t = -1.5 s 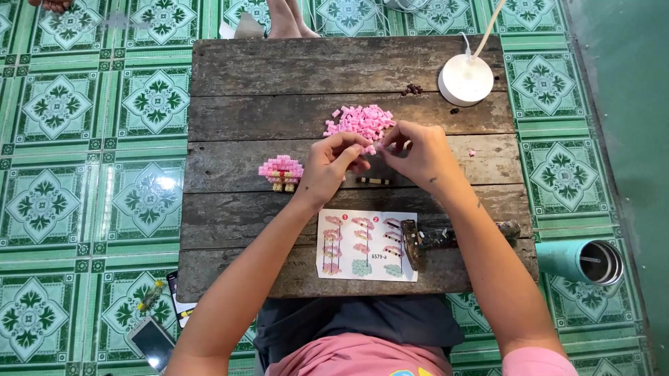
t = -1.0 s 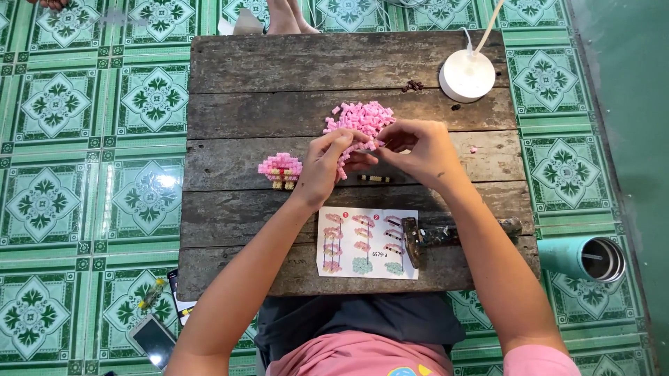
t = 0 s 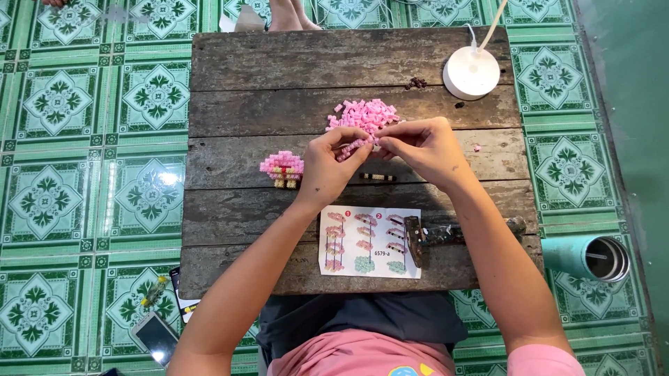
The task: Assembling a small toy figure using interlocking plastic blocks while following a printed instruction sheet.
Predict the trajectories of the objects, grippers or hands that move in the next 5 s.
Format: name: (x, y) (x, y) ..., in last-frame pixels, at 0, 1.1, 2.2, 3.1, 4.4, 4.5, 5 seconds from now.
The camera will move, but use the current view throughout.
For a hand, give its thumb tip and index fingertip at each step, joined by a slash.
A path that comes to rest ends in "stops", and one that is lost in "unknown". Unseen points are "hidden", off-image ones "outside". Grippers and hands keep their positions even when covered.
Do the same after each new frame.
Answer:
pink block arch: (353, 146) (355, 145) (364, 148) (364, 148) (365, 151) (365, 150) (368, 144)
right hand: (381, 141)/(375, 135) (402, 144)/(401, 138) (378, 139)/(381, 141) (378, 140)/(380, 143) (381, 140)/(381, 145) (381, 140)/(380, 145) (380, 143)/(380, 140)

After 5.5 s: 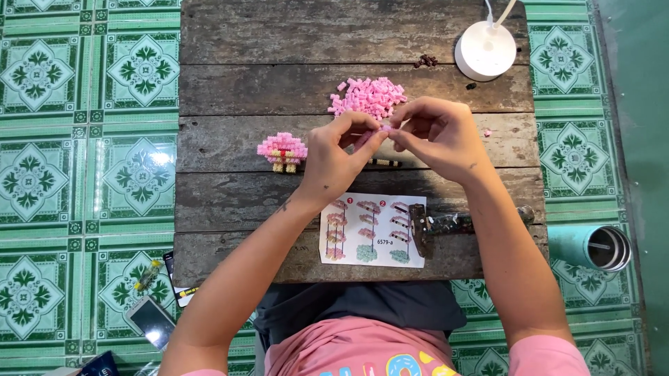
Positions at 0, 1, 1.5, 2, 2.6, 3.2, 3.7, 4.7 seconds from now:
pink block arch: (374, 133) (354, 213) (356, 217) (352, 218) (351, 219) (351, 219) (355, 220) (357, 220)
yellow and black block strip: (384, 162) (368, 221) (361, 247) hidden hidden (351, 233) stops
left hand: (383, 134)/(377, 128) (339, 233)/(344, 210) (333, 233)/(334, 223) stops
right hand: (393, 133)/(392, 121) (406, 212)/(399, 210) (368, 257)/(361, 253) (350, 240)/(351, 239) (352, 234)/(344, 237) (376, 235)/(361, 225) (380, 248)/(374, 235) (383, 246)/(381, 226)

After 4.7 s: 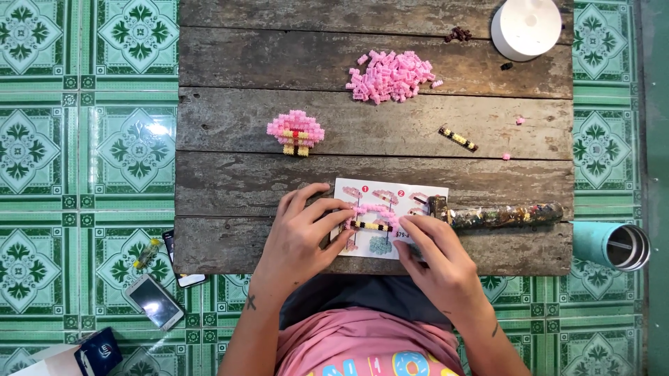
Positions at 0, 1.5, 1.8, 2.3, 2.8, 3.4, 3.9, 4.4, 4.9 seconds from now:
pink and yellow block figure: (295, 132) (295, 132) (295, 132) (293, 137) (384, 209) (398, 222) (393, 217) stops
pink block arch: (373, 212) (399, 217) (405, 221) (440, 216) (472, 203) (400, 208) stops
yellow and black block strip: (371, 226) (393, 231) (403, 231) (438, 226) (470, 218) (400, 223) (393, 218) (395, 220) (396, 223)
left hand: (350, 229)/(350, 214) (372, 234)/(374, 219) (336, 211)/(347, 206) (288, 164)/(275, 124) (370, 233)/(366, 195) (369, 225)/(372, 203) (365, 224)/(368, 214) (370, 220)/(369, 217) (373, 219)/(374, 205)
right hand: (401, 241)/(400, 221) (411, 250)/(409, 234) (423, 244)/(429, 239) (455, 240)/(462, 232) (488, 234)/(496, 227) (423, 237)/(427, 231) (418, 226)/(413, 221) (419, 228)/(419, 222) (417, 231)/(421, 229)

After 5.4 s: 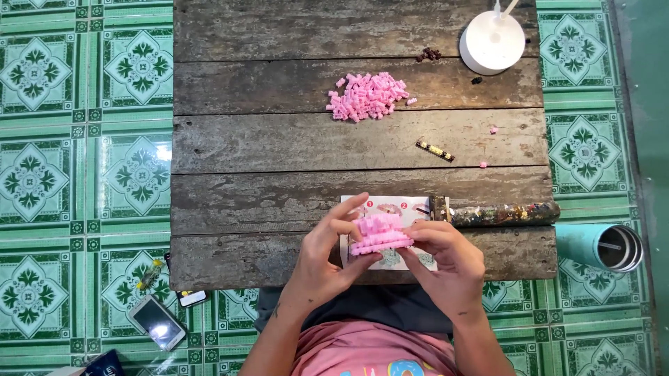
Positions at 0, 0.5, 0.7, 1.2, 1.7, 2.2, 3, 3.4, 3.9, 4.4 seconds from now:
pink and yellow block figure: (379, 233) (373, 238) (368, 241) (366, 242) (364, 244) (374, 240) (380, 250) (378, 255) (383, 254) (379, 249)
pink block arch: (380, 243) (374, 250) (369, 254) (366, 255) (364, 257) (375, 249) (382, 259) (379, 266) (384, 266) (378, 260)
left hand: (379, 255)/(359, 242) (368, 253)/(360, 243) (378, 269)/(367, 247) (378, 267)/(366, 252) (379, 270)/(367, 255) (372, 259)/(366, 244) (379, 272)/(373, 242) (373, 273)/(355, 260) (364, 268)/(353, 265) (356, 259)/(350, 254)
right hand: (402, 249)/(411, 237) (395, 252)/(400, 239) (393, 252)/(394, 245) (388, 255)/(390, 247) (381, 259)/(384, 250) (396, 251)/(398, 240) (396, 255)/(388, 227) (393, 260)/(393, 235) (401, 266)/(410, 245) (395, 263)/(403, 240)

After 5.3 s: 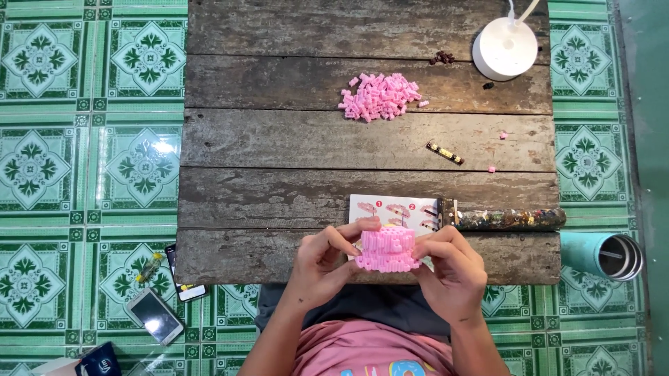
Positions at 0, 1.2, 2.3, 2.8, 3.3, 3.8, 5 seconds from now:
pink and yellow block figure: (388, 250) (375, 254) (380, 255) (380, 253) (387, 257) (384, 256) (262, 158)
pink block arch: (388, 262) (375, 237) (381, 239) (381, 235) (387, 240) (384, 238) (252, 156)
yellow and black block strip: hidden (373, 243) (381, 243) (381, 240) (388, 243) (384, 242) (265, 159)
printed instruction sheet: (397, 228) (397, 228) (397, 228) (397, 228) (397, 228) (397, 228) (387, 237)
paint-splattered hammer: (501, 220) (501, 220) (501, 220) (501, 220) (501, 220) (501, 220) (493, 233)
left hand: (359, 262)/(355, 257) (357, 246)/(359, 235) (374, 268)/(368, 239) (375, 265)/(366, 233) (359, 255)/(365, 241) (355, 249)/(361, 242) (373, 246)/(376, 234)
right hand: (412, 257)/(414, 253) (386, 265)/(394, 239) (393, 271)/(402, 242) (389, 263)/(399, 237) (399, 265)/(405, 236) (396, 261)/(400, 237) (423, 255)/(435, 225)

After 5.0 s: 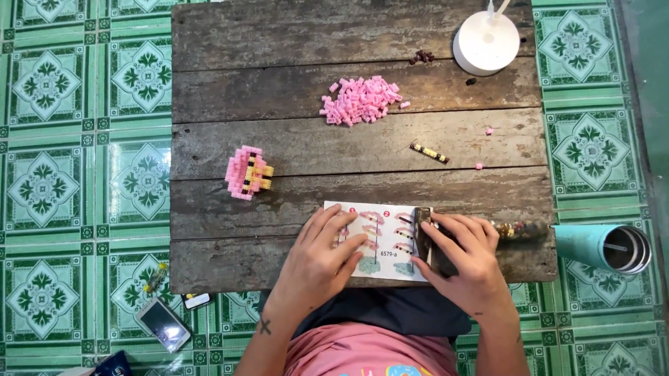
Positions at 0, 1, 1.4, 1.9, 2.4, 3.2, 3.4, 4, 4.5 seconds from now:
paint-splattered hammer: (484, 232) (466, 224) stops
left hand: (361, 251)/(363, 238) (336, 130)/(341, 130) (356, 150)/(357, 149) (357, 147)/(364, 145) (358, 147)/(364, 144) (357, 147)/(363, 144) (358, 148)/(363, 144) (357, 153)/(365, 141) (359, 153)/(367, 142)
right hand: (414, 257)/(424, 227) (410, 112)/(413, 104) (404, 114)/(408, 107) (390, 137)/(392, 134) (385, 143)/(386, 140) (378, 149)/(379, 147) (380, 151)/(380, 146) (394, 119)/(389, 112) (393, 116)/(394, 112)

